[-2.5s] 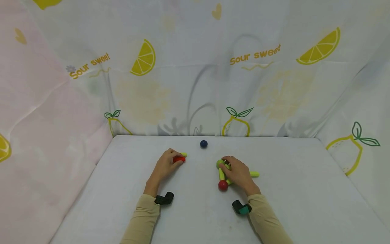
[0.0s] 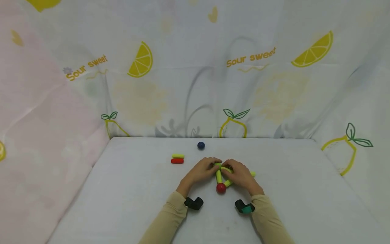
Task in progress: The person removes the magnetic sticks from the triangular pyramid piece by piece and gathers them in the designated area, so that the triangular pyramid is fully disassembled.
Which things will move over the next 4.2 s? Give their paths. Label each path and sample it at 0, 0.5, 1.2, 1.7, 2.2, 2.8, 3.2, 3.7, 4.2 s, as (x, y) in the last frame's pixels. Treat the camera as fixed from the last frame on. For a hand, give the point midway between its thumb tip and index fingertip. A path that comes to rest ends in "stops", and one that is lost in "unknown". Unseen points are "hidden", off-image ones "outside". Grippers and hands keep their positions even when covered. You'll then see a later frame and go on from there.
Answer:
green magnetic ball: (218, 166) (214, 165) (208, 167) (207, 169) stops
left hand: (218, 164) (214, 165) (208, 167) (206, 170) stops
right hand: (219, 169) (220, 168) (222, 166) (222, 165) (224, 166) (212, 172) (208, 179) stops

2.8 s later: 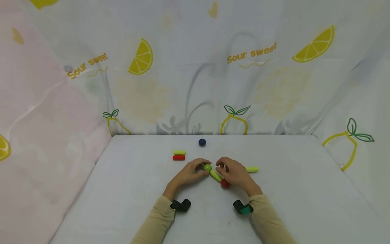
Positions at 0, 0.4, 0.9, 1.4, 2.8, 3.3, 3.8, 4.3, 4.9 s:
green magnetic ball: (207, 168) (207, 168) (207, 168) (207, 167) (212, 151) (213, 142) stops
left hand: (206, 169) (206, 169) (206, 169) (206, 168) (211, 152) (212, 142) stops
right hand: (213, 168) (209, 175) stops

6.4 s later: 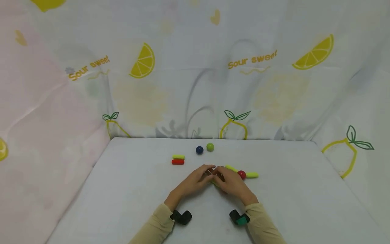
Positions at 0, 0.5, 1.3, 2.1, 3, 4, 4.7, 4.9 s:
yellow-green magnetic stick: (215, 182) (215, 182) (216, 183) (213, 180) (202, 170) (177, 167) stops
red magnetic ball: hidden (225, 189) (225, 188) (223, 182) stops
left hand: (211, 173) (212, 181) (212, 184) (211, 181) (199, 172) (175, 168) stops
right hand: (210, 178) (215, 176) (215, 188) (217, 184) stops

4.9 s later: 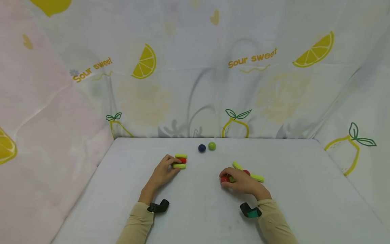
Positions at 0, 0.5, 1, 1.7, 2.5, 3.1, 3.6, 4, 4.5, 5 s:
red magnetic ball: (225, 180) (225, 180) (225, 181) (225, 181) (225, 181) (224, 180) (224, 181) (223, 180) (222, 170) (223, 161)
left hand: (177, 167) (176, 167) (177, 166) (187, 164) (224, 182) (224, 182) (224, 182) (223, 182) (222, 172) (222, 162)
right hand: (218, 182) (218, 182) (219, 180) (229, 173) (227, 180) stops

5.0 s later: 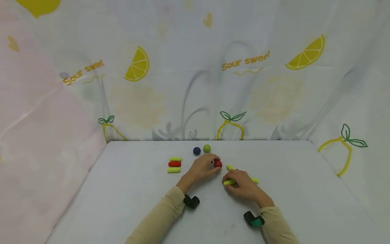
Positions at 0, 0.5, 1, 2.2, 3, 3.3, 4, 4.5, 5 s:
red magnetic ball: (218, 164) (218, 153) (218, 149) (216, 148) (214, 150) stops
yellow-green magnetic stick: (230, 168) (230, 168) (230, 168) (230, 168) (230, 168) (230, 168) (226, 173) (221, 177) (221, 179)
yellow-green magnetic stick: (229, 182) (228, 183) (228, 183) (228, 183) (227, 185) (227, 185) (230, 188) (231, 192) (232, 193)
left hand: (217, 165) (217, 154) (217, 149) (215, 148) (220, 155) (223, 165) (222, 174) (219, 179) (220, 181)
right hand: (221, 186) (220, 186) (220, 186) (218, 186) (223, 175) (225, 174) (225, 177) stops

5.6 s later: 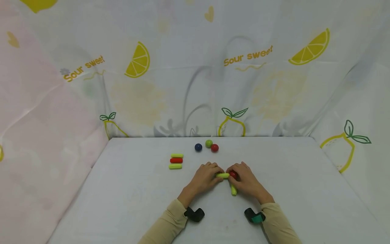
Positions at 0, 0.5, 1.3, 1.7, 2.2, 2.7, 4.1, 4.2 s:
yellow-green magnetic stick: (222, 176) (219, 175) (209, 172) (201, 171) (193, 172) (182, 171) (175, 172) (175, 171)
left hand: (221, 177) (218, 177) (206, 173) (199, 173) (190, 173) (178, 174) (171, 174) (171, 174)
right hand: (225, 176) (226, 176) (226, 176) (226, 177) (226, 177) (226, 177) (236, 175) (235, 175)

